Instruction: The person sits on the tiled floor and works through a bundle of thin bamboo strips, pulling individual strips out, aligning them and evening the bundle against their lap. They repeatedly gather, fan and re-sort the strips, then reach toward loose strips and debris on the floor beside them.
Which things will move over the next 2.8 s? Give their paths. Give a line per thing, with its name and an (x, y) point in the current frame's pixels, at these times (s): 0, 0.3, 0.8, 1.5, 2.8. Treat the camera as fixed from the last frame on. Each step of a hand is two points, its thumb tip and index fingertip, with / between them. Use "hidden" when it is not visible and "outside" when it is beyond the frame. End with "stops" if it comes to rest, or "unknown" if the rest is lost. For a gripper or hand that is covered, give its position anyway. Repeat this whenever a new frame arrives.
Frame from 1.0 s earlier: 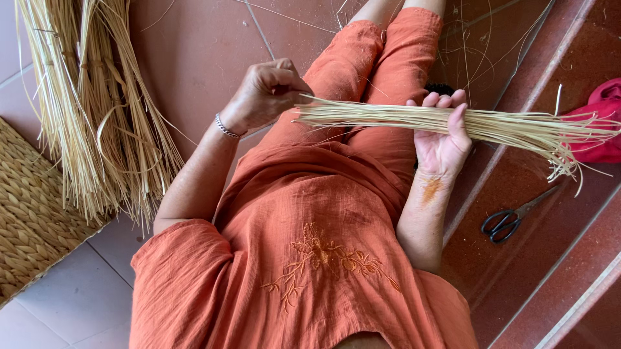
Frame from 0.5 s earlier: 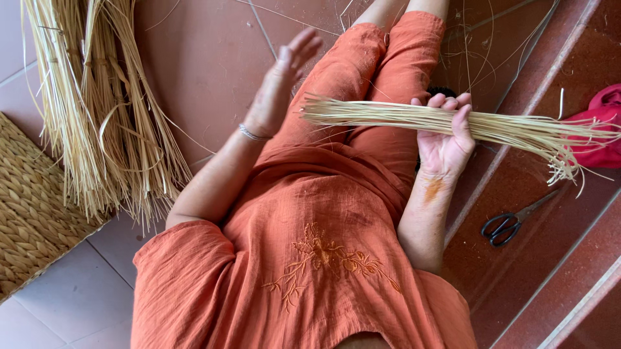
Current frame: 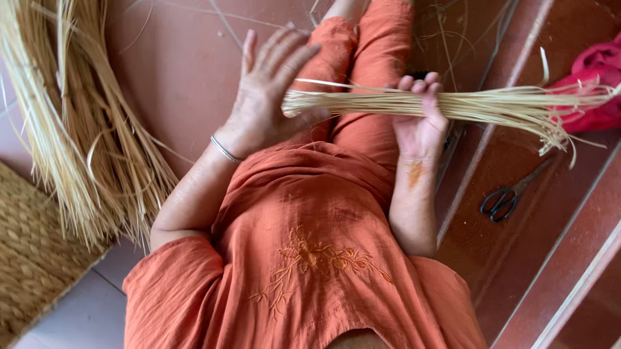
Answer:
bundle of thin pale bamboo strips: (441, 105) (443, 115) (465, 126) (472, 101) outside
left hand: (324, 114)/(315, 45) (354, 123)/(362, 100) (316, 103)/(316, 89) (386, 134)/(395, 99) outside/(406, 6)
right hand: (437, 87)/(432, 78) (427, 95)/(420, 81) (593, 131)/(589, 109) (536, 87)/(484, 99) (493, 49)/(501, 13)

